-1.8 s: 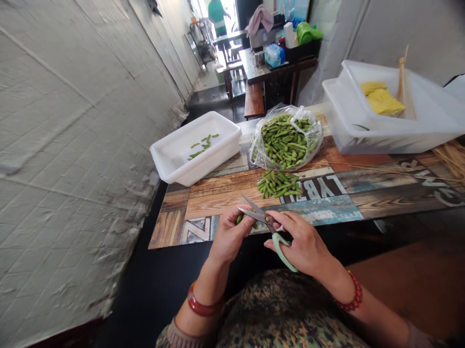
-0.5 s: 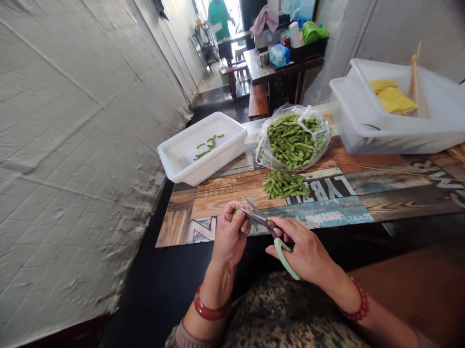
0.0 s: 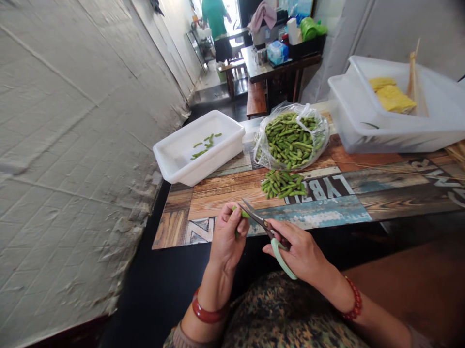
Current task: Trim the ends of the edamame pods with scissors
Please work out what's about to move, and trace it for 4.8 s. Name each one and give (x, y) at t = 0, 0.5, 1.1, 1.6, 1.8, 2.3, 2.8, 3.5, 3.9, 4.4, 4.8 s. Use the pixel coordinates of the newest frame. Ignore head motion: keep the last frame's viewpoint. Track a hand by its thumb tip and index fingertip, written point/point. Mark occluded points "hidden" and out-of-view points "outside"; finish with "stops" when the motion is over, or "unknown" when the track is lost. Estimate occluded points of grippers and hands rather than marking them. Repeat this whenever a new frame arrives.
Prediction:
scissors with mint green handles: (270, 231) (288, 223) (297, 219) (295, 222) (291, 218) (287, 220) (284, 221) (278, 225) (269, 228) (267, 232) (267, 232)
handful of green edamame pods: (242, 215) (248, 192) (252, 190) (256, 194) (245, 195) (238, 196) (238, 191) (228, 206) (228, 217) (226, 223) (226, 224)
left hand: (243, 210)/(239, 212) (259, 188)/(258, 191) (262, 188)/(263, 191) (265, 191)/(267, 190) (259, 191)/(259, 190) (250, 190)/(246, 196) (243, 192)/(238, 193) (242, 202)/(243, 200) (245, 214)/(243, 213) (246, 219)/(242, 219) (244, 221)/(241, 222)
right hand: (265, 247)/(263, 224) (279, 229)/(278, 212) (289, 225)/(286, 211) (286, 227)/(283, 212) (284, 226)/(280, 212) (279, 228)/(277, 214) (276, 230)/(273, 215) (272, 234)/(270, 217) (268, 245)/(265, 217) (268, 252)/(263, 224) (267, 251)/(264, 224)

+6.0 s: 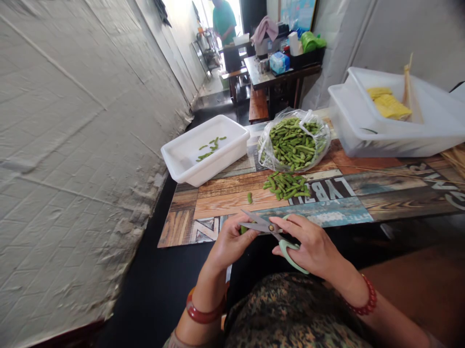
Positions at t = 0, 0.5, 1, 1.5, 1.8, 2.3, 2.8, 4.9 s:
scissors with mint green handles: (275, 230) (276, 229) (289, 208) (292, 205) (289, 214) (277, 221) (273, 223) (287, 200)
handful of green edamame pods: (243, 229) (244, 228) (232, 198) (247, 199) (246, 206) (241, 214) (239, 217) hidden
green edamame pod: (250, 198) (250, 198) (250, 198) (257, 195) (258, 201) (249, 209) (246, 213) hidden
left hand: (264, 227)/(267, 231) (265, 229)/(266, 232) (246, 194)/(245, 196) (256, 199)/(255, 200) (263, 203)/(256, 204) (260, 209)/(256, 207) (258, 214)/(254, 213) unknown
right hand: (278, 248)/(271, 220) (279, 245)/(272, 222) (281, 213)/(275, 202) (283, 212)/(275, 200) (278, 222)/(274, 206) (274, 238)/(272, 210) (271, 240)/(269, 215) (279, 209)/(274, 194)

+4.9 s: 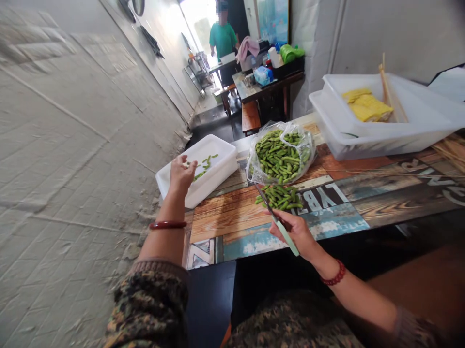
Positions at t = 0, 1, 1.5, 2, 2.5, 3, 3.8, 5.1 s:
scissors with mint green handles: (275, 218) (282, 209) (256, 191) (252, 183) (252, 188) (252, 188) (252, 188) (258, 176)
handful of green edamame pods: hidden (265, 194) (240, 190) (229, 182) (227, 189) (228, 188) (230, 186) (256, 197)
right hand: (266, 230)/(263, 213) (273, 220)/(271, 207) (255, 205)/(250, 185) (254, 194)/(248, 177) (254, 199)/(248, 181) (256, 197)/(249, 183) (255, 198)/(248, 181) (256, 188)/(254, 173)

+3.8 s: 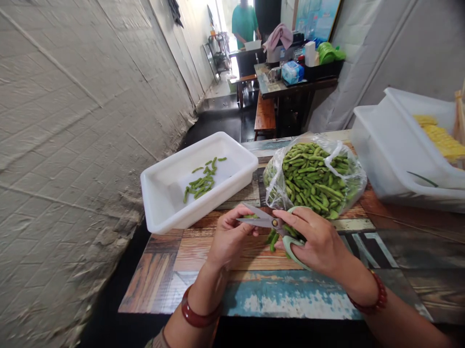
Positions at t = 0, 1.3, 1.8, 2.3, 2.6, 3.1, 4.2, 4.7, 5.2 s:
scissors with mint green handles: (277, 224) (293, 213) (289, 214) (277, 222) stops
handful of green edamame pods: (249, 217) (275, 230) (263, 223) (244, 223) (243, 223) (243, 224) (238, 221) (244, 224) (249, 224)
left hand: (258, 222)/(257, 218) (275, 234)/(275, 234) (270, 224)/(271, 223) (261, 220)/(261, 219) (260, 220)/(260, 217) (260, 222)/(261, 218) (252, 211)/(247, 208) (257, 214)/(254, 218) (257, 215)/(258, 217)
right hand: (279, 239)/(274, 213) (288, 230)/(288, 206) (285, 232)/(284, 209) (280, 236)/(277, 212) (280, 237)/(276, 211) (281, 238)/(276, 213) (282, 234)/(275, 213) (280, 234)/(275, 212) (278, 236)/(276, 212)

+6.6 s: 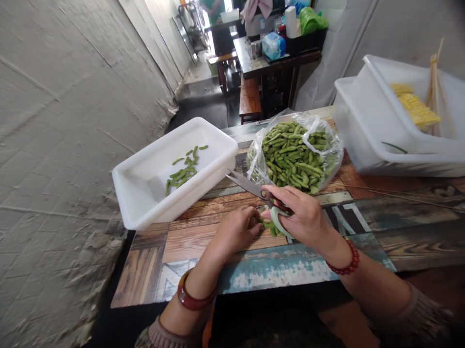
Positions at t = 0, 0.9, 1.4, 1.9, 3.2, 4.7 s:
scissors with mint green handles: (266, 196) (256, 205) (256, 206) (256, 206) (256, 207) (262, 197)
handful of green edamame pods: (254, 221) (218, 209) (219, 211) (221, 210) (216, 208) (253, 218)
left hand: (259, 225)/(259, 223) (233, 204)/(234, 200) (237, 207)/(237, 202) (239, 206)/(239, 204) (233, 205)/(230, 205) (269, 219)/(267, 225)
right hand: (265, 211)/(262, 190) (260, 218)/(255, 195) (260, 219)/(255, 197) (261, 219)/(255, 198) (259, 221)/(253, 198) (265, 212)/(260, 188)

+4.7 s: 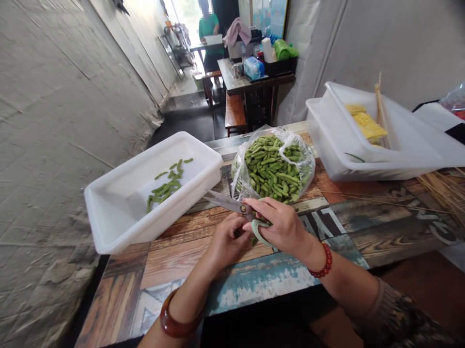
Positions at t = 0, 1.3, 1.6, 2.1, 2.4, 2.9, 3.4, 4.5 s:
scissors with mint green handles: (245, 210) (240, 219) (240, 218) (242, 214) (242, 214) (240, 217) (240, 218) (265, 200)
handful of green edamame pods: (238, 231) (201, 226) (201, 226) (207, 218) (202, 220) (204, 226) (209, 231) hidden
left hand: (253, 231)/(252, 237) (221, 222)/(220, 219) (222, 221)/(222, 221) (209, 210)/(207, 210) (213, 213)/(211, 212) (210, 212)/(211, 215) (213, 214)/(219, 219) unknown
right hand: (248, 224)/(243, 201) (246, 232)/(237, 211) (245, 232)/(237, 211) (246, 227)/(239, 207) (247, 227)/(239, 207) (244, 230)/(238, 208) (243, 231)/(237, 209) (259, 216)/(259, 192)

